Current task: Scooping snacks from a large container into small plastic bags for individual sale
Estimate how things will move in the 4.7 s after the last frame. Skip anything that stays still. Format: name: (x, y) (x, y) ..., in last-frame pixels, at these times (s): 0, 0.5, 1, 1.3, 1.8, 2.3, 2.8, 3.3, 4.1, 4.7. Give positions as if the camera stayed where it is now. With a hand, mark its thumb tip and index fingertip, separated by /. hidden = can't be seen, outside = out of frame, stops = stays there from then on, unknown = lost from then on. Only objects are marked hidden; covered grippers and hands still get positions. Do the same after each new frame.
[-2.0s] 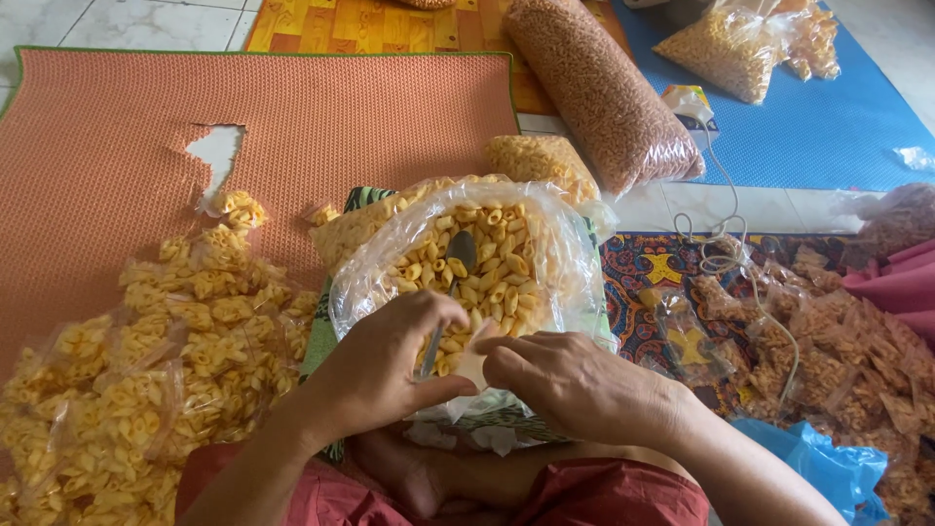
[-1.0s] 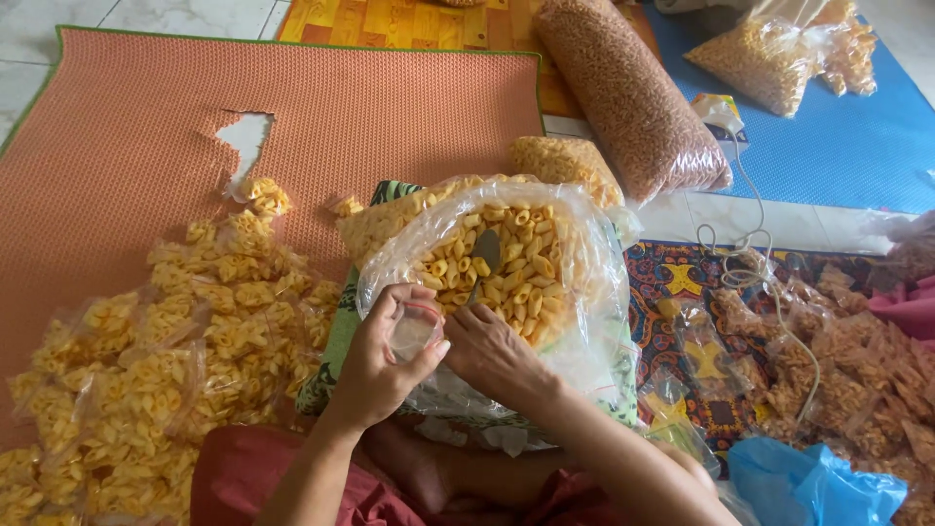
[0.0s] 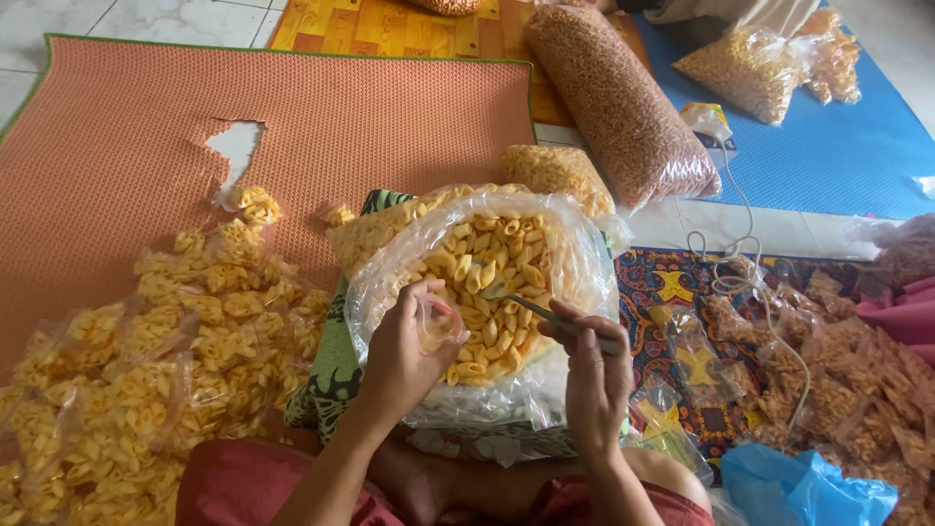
metal spoon: (545, 313) (571, 337) (533, 385) (500, 374) (512, 338) (573, 318) (528, 292) (515, 350) (573, 319) (544, 303)
small clear zip bag: (437, 326) (465, 311) (425, 298) (421, 301) (419, 309) (450, 311) (469, 306) (423, 291) (461, 308) (478, 294)
left hand: (457, 340)/(440, 286) (486, 332)/(464, 268) (449, 307)/(422, 246) (453, 306)/(421, 248) (449, 317)/(423, 257) (467, 323)/(454, 262) (496, 327)/(476, 264) (450, 306)/(423, 248) (481, 322)/(463, 265) (496, 310)/(473, 248)
right hand: (586, 338)/(574, 322) (617, 366)/(604, 345) (576, 381)/(572, 373) (525, 367)/(515, 360) (554, 351)/(548, 341) (652, 331)/(644, 318) (533, 287)/(531, 266) (531, 348)/(533, 340) (631, 337)/(632, 325) (558, 352)/(568, 352)

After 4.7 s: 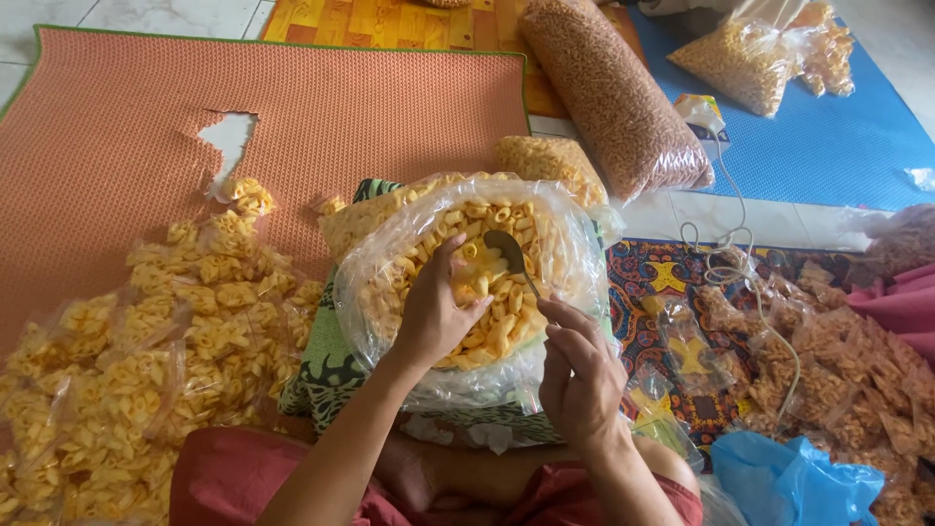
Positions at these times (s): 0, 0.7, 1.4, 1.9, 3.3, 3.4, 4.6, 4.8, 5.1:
metal spoon: (532, 286) (516, 310) (495, 323) (506, 310) (483, 306) stops
small clear zip bag: (469, 282) (463, 285) (466, 292) (457, 291) (467, 311) (468, 316) (498, 423) stops
left hand: (487, 299)/(464, 236) (490, 292)/(460, 226) (492, 296)/(463, 230) (480, 298)/(448, 227) (474, 321)/(476, 311) (476, 327)/(478, 312) (497, 419)/(505, 398) (485, 412)/(488, 405) (486, 413)/(489, 406)
right hand: (547, 336)/(556, 335) (546, 385)/(559, 381) (512, 374)/(522, 371) (506, 384)/(505, 376) (486, 303)/(490, 303) (488, 288)/(484, 292) (518, 414)/(522, 409) (511, 420)/(514, 411) (515, 424)/(519, 424)

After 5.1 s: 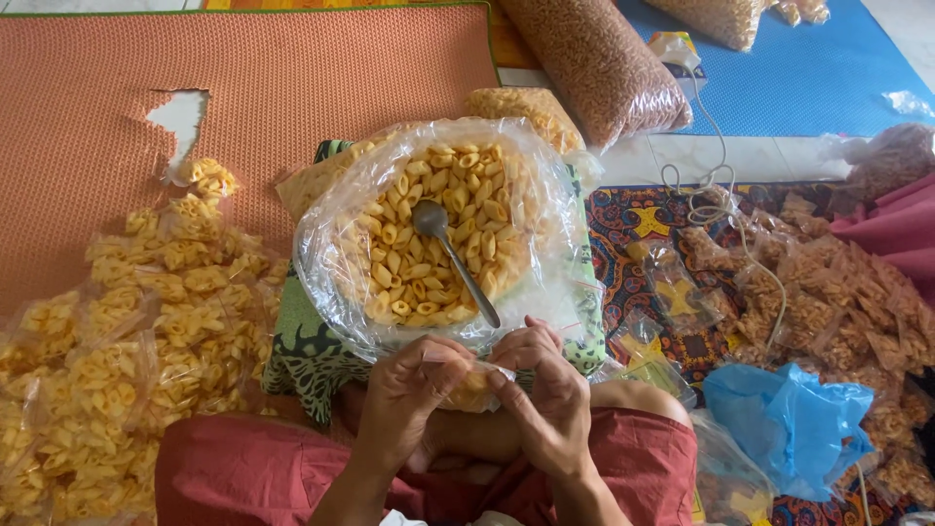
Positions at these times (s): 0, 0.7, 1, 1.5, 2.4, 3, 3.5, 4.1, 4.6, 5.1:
small clear zip bag: (469, 387) (472, 399) (511, 339) (490, 360) (446, 404) (347, 438) (333, 439) (355, 421) (383, 394) (447, 373)
left hand: (463, 375)/(466, 369) (463, 396)/(446, 402) (467, 374)/(446, 353) (452, 377)/(461, 367) (440, 411)/(432, 420) (323, 435)/(323, 438) (306, 437)/(303, 437) (324, 423)/(320, 425) (359, 392)/(356, 397) (442, 372)/(440, 370)
right hand: (490, 381)/(495, 381) (496, 394)/(497, 392) (533, 361)/(548, 368) (495, 382)/(516, 312) (470, 399)/(466, 400) (417, 413)/(413, 405) (428, 429)/(428, 424) (395, 442)/(385, 439) (428, 429)/(425, 422) (465, 374)/(461, 353)

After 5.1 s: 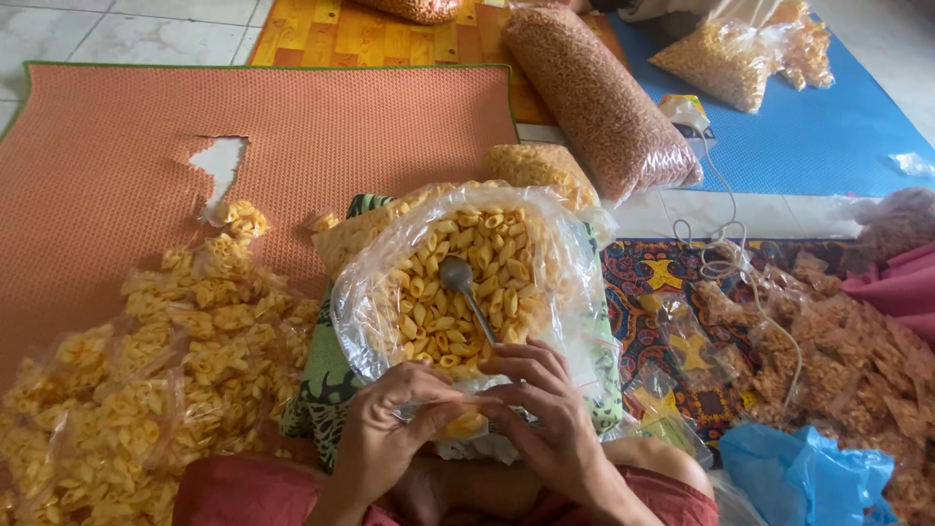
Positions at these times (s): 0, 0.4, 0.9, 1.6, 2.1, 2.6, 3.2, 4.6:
small clear zip bag: (465, 413) (402, 420) hidden hidden hidden hidden hidden hidden
small clear zip bag: hidden hidden hidden hidden (577, 357) (631, 329) (533, 384) (482, 370)
left hand: (459, 411)/(457, 409) (370, 439)/(364, 430) (177, 373)/(169, 364) (267, 378)/(245, 355) (521, 452)/(540, 431) (530, 451)/(539, 389) (494, 368)/(506, 340) (501, 405)/(509, 323)
right hand: (482, 415)/(479, 394) (546, 412)/(550, 410) (561, 364)/(587, 346) (576, 351)/(581, 352) (576, 352)/(591, 332) (666, 323)/(679, 319) (575, 413)/(594, 398) (496, 382)/(488, 366)

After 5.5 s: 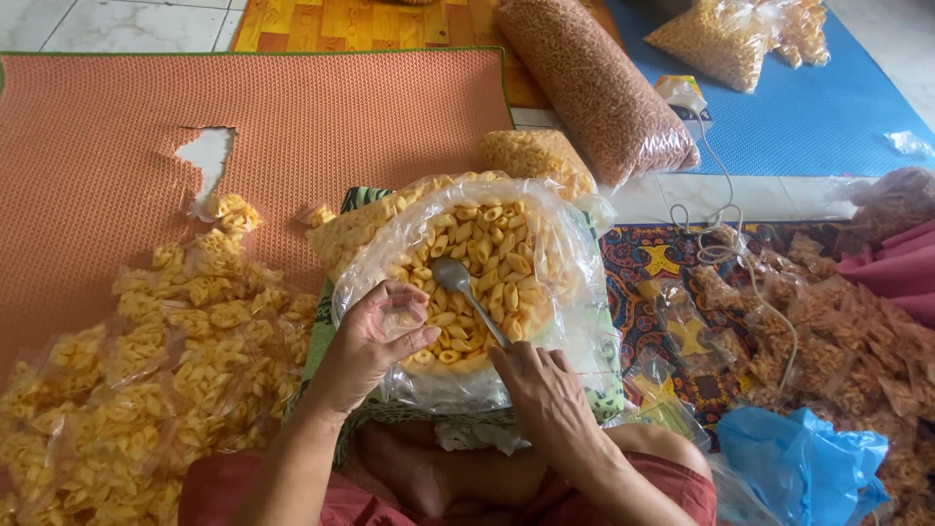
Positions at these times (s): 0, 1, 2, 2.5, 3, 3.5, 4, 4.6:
metal spoon: (479, 310) (496, 316) (495, 321) (567, 311) (525, 283) (495, 326) (517, 311) (514, 298)
small clear zip bag: (402, 321) (392, 318) (397, 306) (451, 302) (455, 300) (409, 303) (412, 314) (452, 299)
left hand: (430, 335)/(425, 303) (424, 334)/(411, 300) (432, 323)/(413, 292) (472, 321)/(456, 272) (483, 322)/(458, 282) (449, 319)/(424, 284) (446, 329)/(421, 288) (481, 317)/(455, 275)
right hand: (516, 380)/(494, 344) (544, 329)/(540, 323) (528, 335)/(536, 326) (624, 318)/(637, 302) (545, 280)/(550, 255) (517, 336)/(524, 329) (559, 322)/(568, 310) (546, 301)/(548, 278)

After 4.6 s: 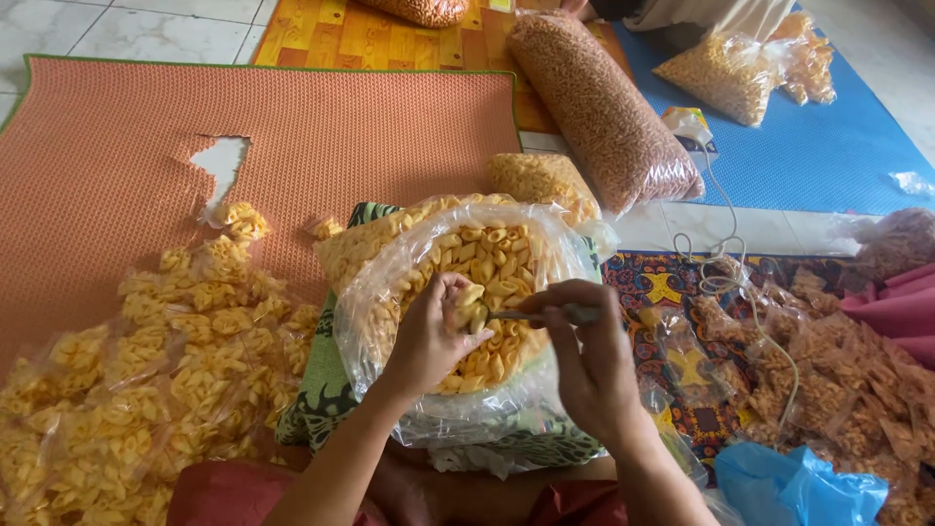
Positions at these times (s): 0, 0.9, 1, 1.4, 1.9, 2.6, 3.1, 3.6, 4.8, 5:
metal spoon: (520, 314) (495, 340) (508, 331) (560, 310) (534, 300) (493, 316) (521, 353) (508, 347) (506, 303) (478, 341)
small clear zip bag: (459, 311) (419, 314) (421, 314) (447, 314) (465, 298) (459, 308) (411, 293) (407, 305) (448, 324) (451, 324)
left hand: (487, 331)/(463, 288) (454, 327)/(430, 290) (457, 329)/(431, 291) (473, 329)/(448, 289) (496, 325)/(468, 265) (492, 333)/(466, 240) (443, 304)/(422, 231) (439, 330)/(423, 235) (474, 362)/(462, 245) (474, 363)/(473, 248)
right hand: (553, 319)/(556, 296) (525, 347)/(524, 337) (544, 342)/(547, 328) (619, 324)/(630, 309) (557, 310)/(562, 288) (515, 335)/(504, 310) (551, 352)/(555, 339) (542, 354)/(548, 345) (516, 352)/(520, 330) (488, 361)/(497, 303)

